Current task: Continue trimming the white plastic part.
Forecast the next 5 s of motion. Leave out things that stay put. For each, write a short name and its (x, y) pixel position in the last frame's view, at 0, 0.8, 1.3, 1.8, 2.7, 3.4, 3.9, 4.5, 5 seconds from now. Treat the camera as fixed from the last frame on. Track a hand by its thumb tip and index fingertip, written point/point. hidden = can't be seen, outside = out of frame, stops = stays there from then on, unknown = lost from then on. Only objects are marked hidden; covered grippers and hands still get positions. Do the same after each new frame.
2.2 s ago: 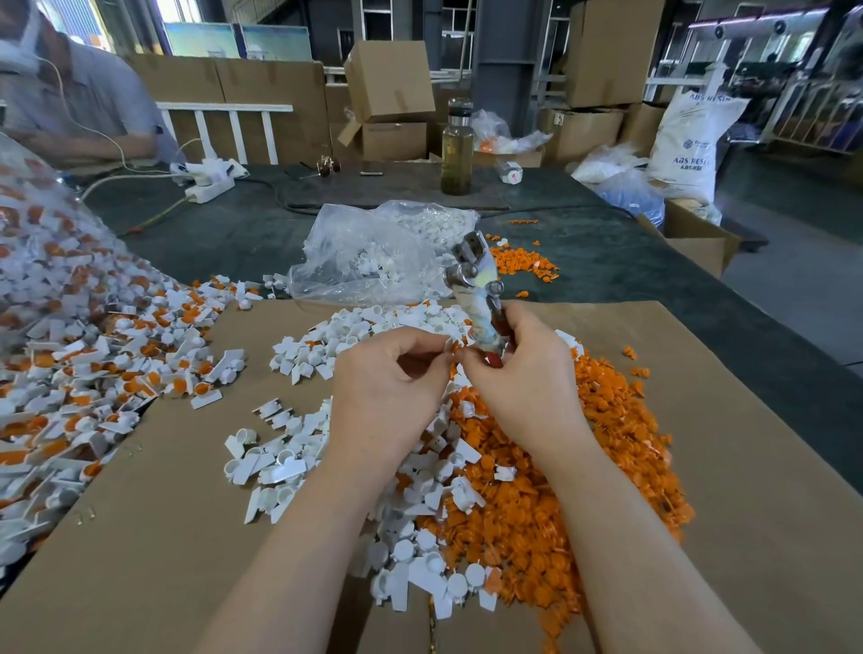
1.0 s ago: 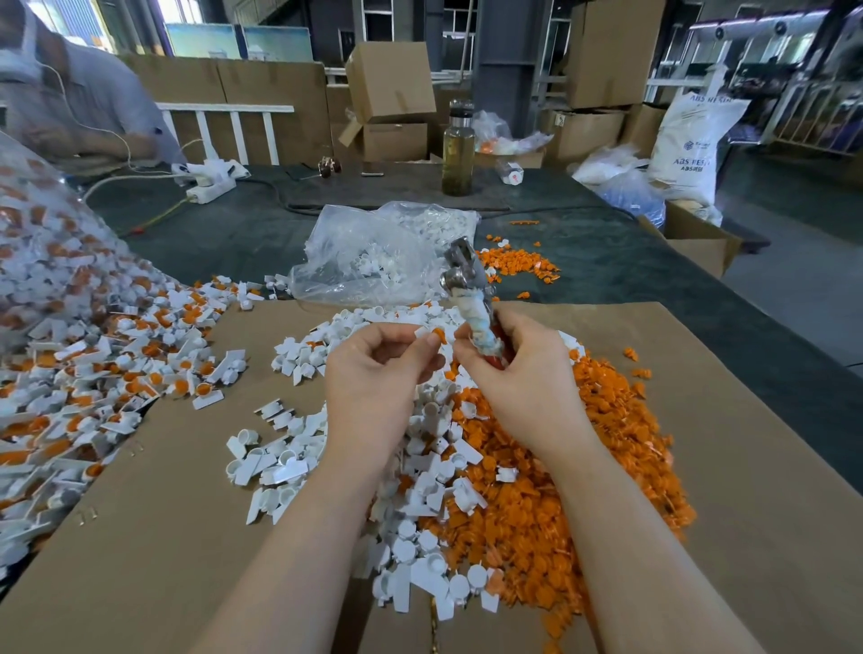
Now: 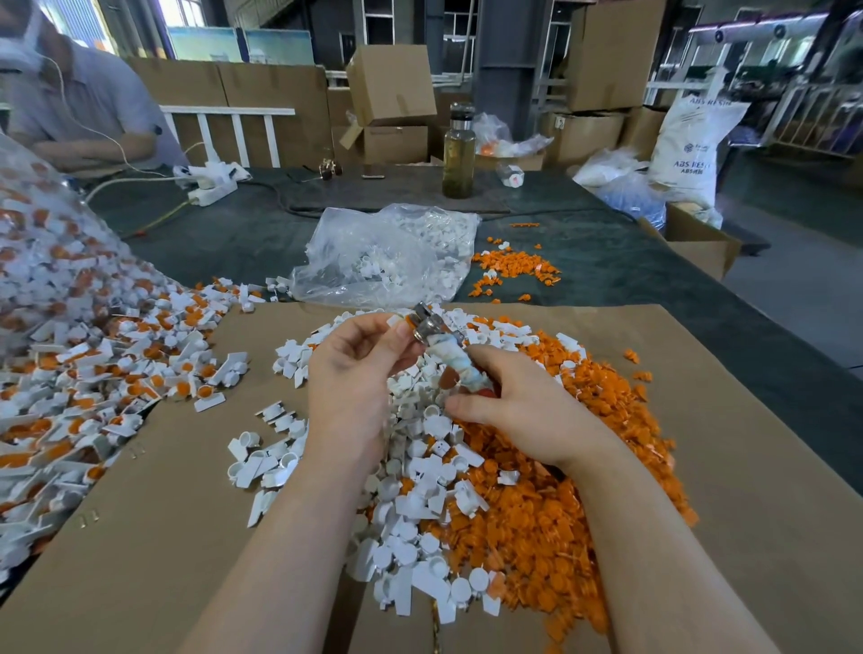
metal pliers with taped red handles: (449, 349) (444, 355) (497, 325) (491, 355) (480, 370) (478, 317) (485, 305) (494, 302) (495, 300)
small white plastic part: hidden hidden hidden hidden hidden (432, 357) (429, 347) (440, 343) (442, 340)
right hand: (440, 397)/(443, 382) (453, 394)/(444, 393) (496, 359)/(506, 368) (502, 382)/(510, 385) (497, 397)/(508, 388) (461, 356)/(463, 353) (461, 345)/(468, 322) (464, 342)/(478, 326) (461, 340)/(478, 321)

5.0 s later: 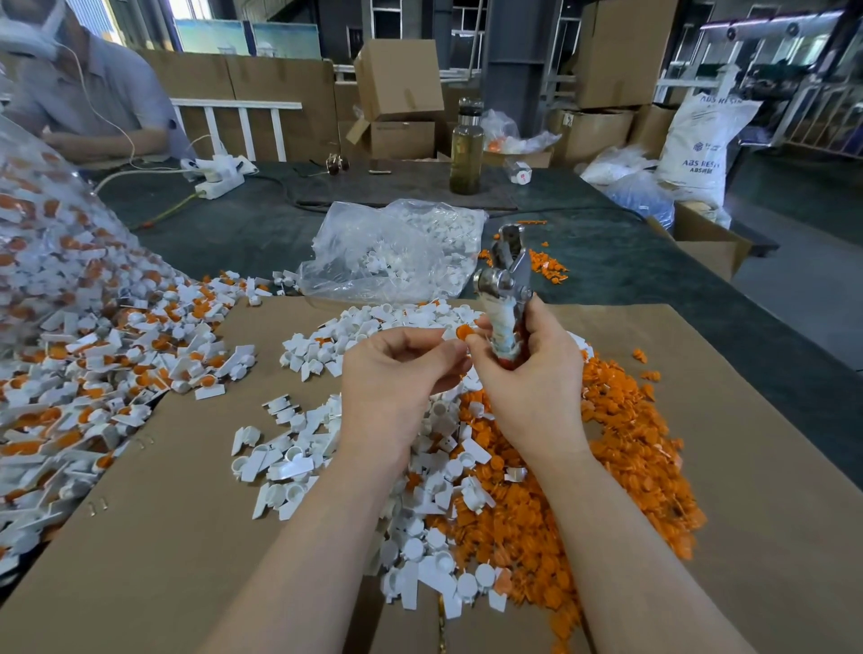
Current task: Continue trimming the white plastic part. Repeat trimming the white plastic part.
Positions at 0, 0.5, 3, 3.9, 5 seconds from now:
metal pliers with taped red handles: (504, 297) (484, 306) (501, 353) (479, 362) (472, 333)
left hand: (461, 346)/(451, 341) (442, 332)/(435, 338) (190, 337)/(226, 342) (431, 385)/(432, 372) (464, 358)/(469, 345)
right hand: (470, 336)/(487, 317) (474, 355)/(467, 321) (508, 378)/(525, 385) (494, 390)/(498, 370) (464, 372)/(476, 371)

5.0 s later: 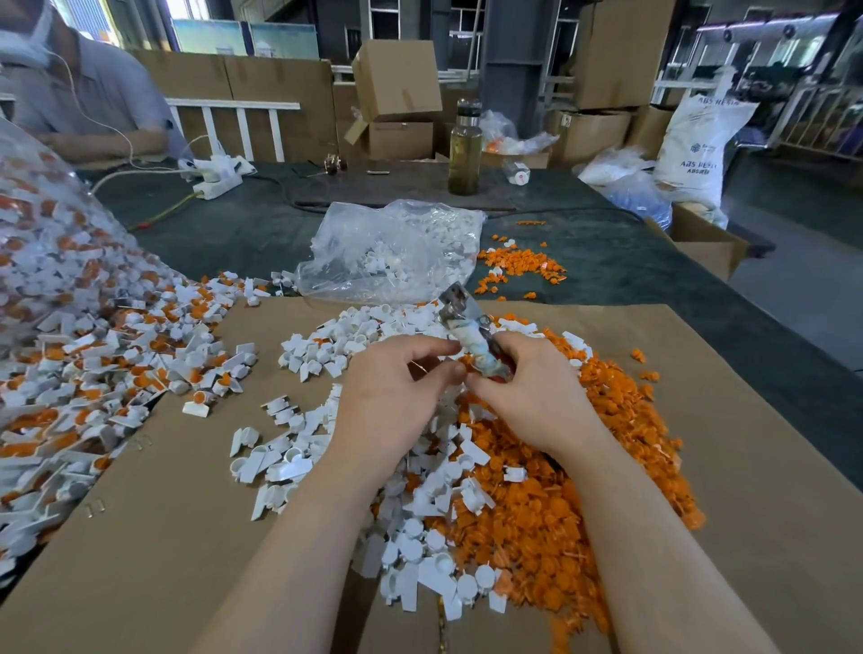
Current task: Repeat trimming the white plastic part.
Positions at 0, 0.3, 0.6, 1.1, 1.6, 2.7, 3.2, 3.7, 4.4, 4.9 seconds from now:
metal pliers with taped red handles: (472, 333) (482, 320) (491, 308) (490, 306) (488, 307) (465, 345) (459, 350) (457, 351) (480, 333) (475, 331)
small white plastic part: (456, 357) (454, 357) (440, 342) (452, 339) (458, 342) (413, 314) (410, 313) (408, 314) hidden hidden
left hand: (463, 358)/(469, 345) (460, 355)/(464, 352) (446, 346)/(440, 335) (457, 340)/(455, 342) (463, 345)/(466, 337) (417, 317)/(415, 320) stops
right hand: (464, 372)/(475, 372) (464, 355)/(474, 360) (468, 340)/(483, 353) (463, 339)/(481, 341) (464, 340)/(479, 343) (458, 397)/(456, 383) (457, 403)/(452, 393) (462, 396)/(450, 392) (478, 374)/(489, 374) (470, 373)/(482, 353)

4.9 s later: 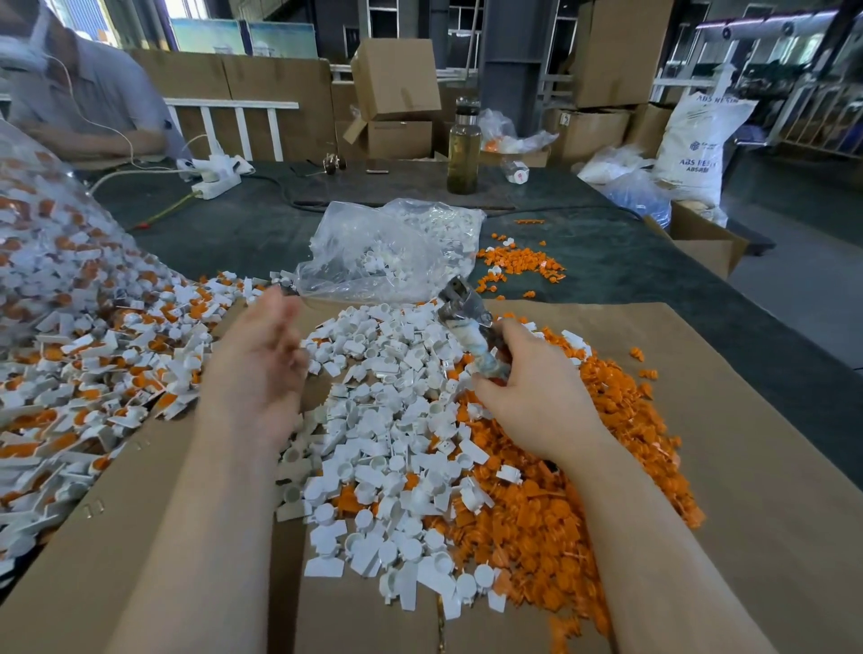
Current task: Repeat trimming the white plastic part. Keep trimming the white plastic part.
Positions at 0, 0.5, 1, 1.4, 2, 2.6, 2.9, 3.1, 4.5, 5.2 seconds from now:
metal pliers with taped red handles: (473, 330) (433, 334) (479, 322) (498, 353) (471, 363) (487, 337) (511, 294) (511, 289) (471, 284) (458, 333)
small white plastic part: hidden hidden hidden hidden (419, 387) (415, 352) (424, 351) (433, 345) (443, 335) (400, 314)
left hand: (278, 291)/(289, 294) (455, 358)/(449, 338) (447, 366)/(437, 349) (458, 428)/(445, 390) (436, 391)/(435, 381) (421, 351)/(412, 335) (444, 351)/(431, 339) (448, 350)/(444, 333) (452, 331)/(444, 334) (405, 317)/(402, 318)
right hand: (469, 372)/(480, 352) (444, 395)/(443, 342) (495, 365)/(504, 361) (500, 395)/(515, 395) (487, 392)/(501, 396) (490, 373)/(503, 390) (491, 367)/(497, 366) (483, 360)/(485, 355) (463, 335)/(460, 339) (458, 394)/(459, 381)

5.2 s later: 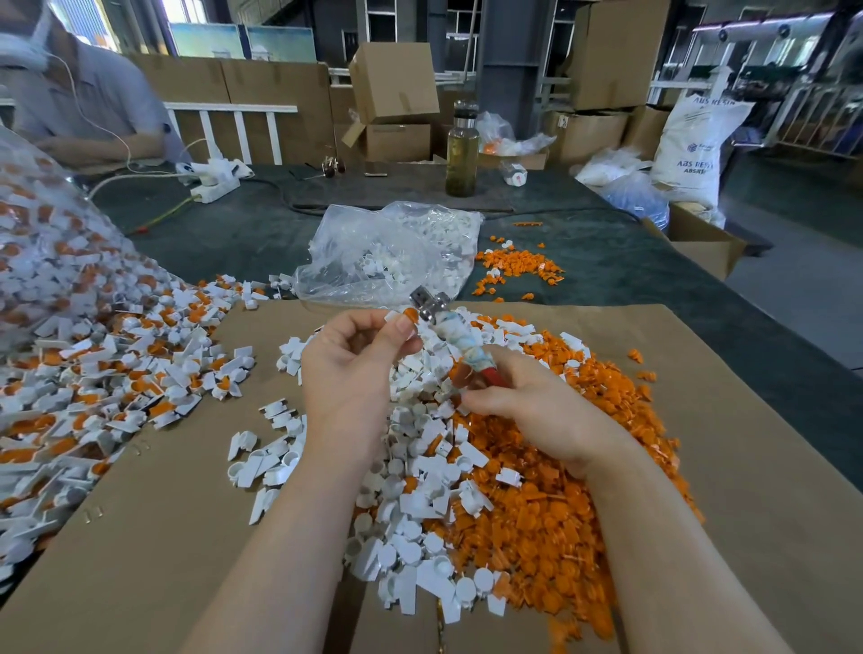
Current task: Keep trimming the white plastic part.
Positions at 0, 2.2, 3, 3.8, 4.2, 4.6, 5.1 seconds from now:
metal pliers with taped red handles: (457, 336) (483, 365) (505, 315) (501, 298) (477, 298) stops
left hand: (404, 320)/(401, 321) (238, 317)/(244, 316) (418, 391)/(416, 394) (417, 364)/(415, 352) (426, 352)/(418, 345) (389, 358)/(390, 347) (408, 375)/(410, 374)
right hand: (457, 397)/(458, 383) (498, 391)/(511, 396) (491, 366)/(504, 370) (487, 334)/(491, 336) (467, 345)/(467, 340) (470, 348)/(468, 343) (473, 348)/(471, 343)

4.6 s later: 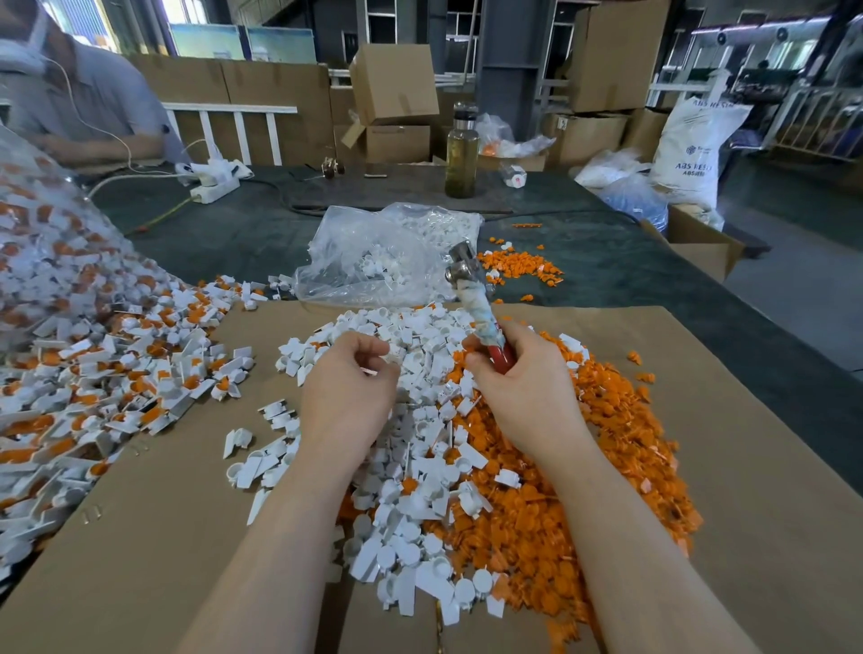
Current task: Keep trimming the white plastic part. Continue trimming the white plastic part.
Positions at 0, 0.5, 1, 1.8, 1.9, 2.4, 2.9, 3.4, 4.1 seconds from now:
metal pliers with taped red handles: (475, 301) (474, 302) (475, 298) (473, 296) (473, 296) (484, 292) (479, 292) (461, 298) (454, 338)
small white plastic part: hidden hidden (410, 356) (426, 339) (435, 341) (442, 341) (451, 346) (444, 339) (394, 316)
left hand: (388, 359)/(389, 348) (407, 376)/(409, 375) (404, 328)/(407, 333) (432, 332)/(428, 335) (441, 334)/(433, 334) (451, 351)/(443, 346) (458, 351)/(455, 345) (451, 336)/(441, 345) (400, 317)/(397, 319)
right hand: (469, 349)/(467, 344) (472, 350)/(470, 344) (465, 347)/(467, 335) (458, 342)/(465, 330) (456, 344)/(465, 334) (464, 338)/(475, 327) (460, 341)/(471, 331) (464, 350)/(453, 335) (454, 405)/(448, 383)

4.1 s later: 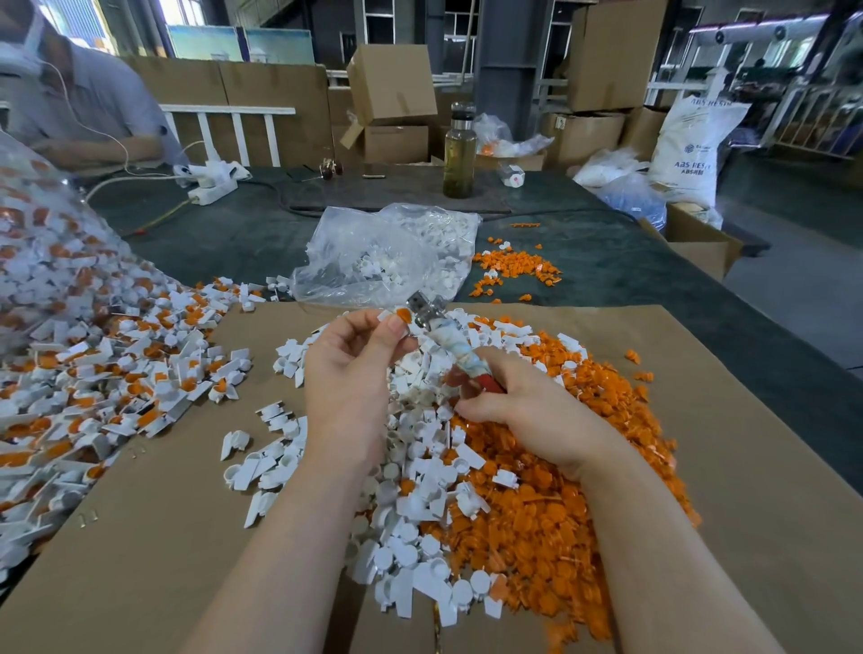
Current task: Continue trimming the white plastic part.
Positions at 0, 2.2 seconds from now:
metal pliers with taped red handles: (452, 338) (468, 373)
left hand: (397, 319)/(394, 320) (229, 327)/(235, 324)
right hand: (452, 406)/(446, 384) (476, 396)/(500, 399)

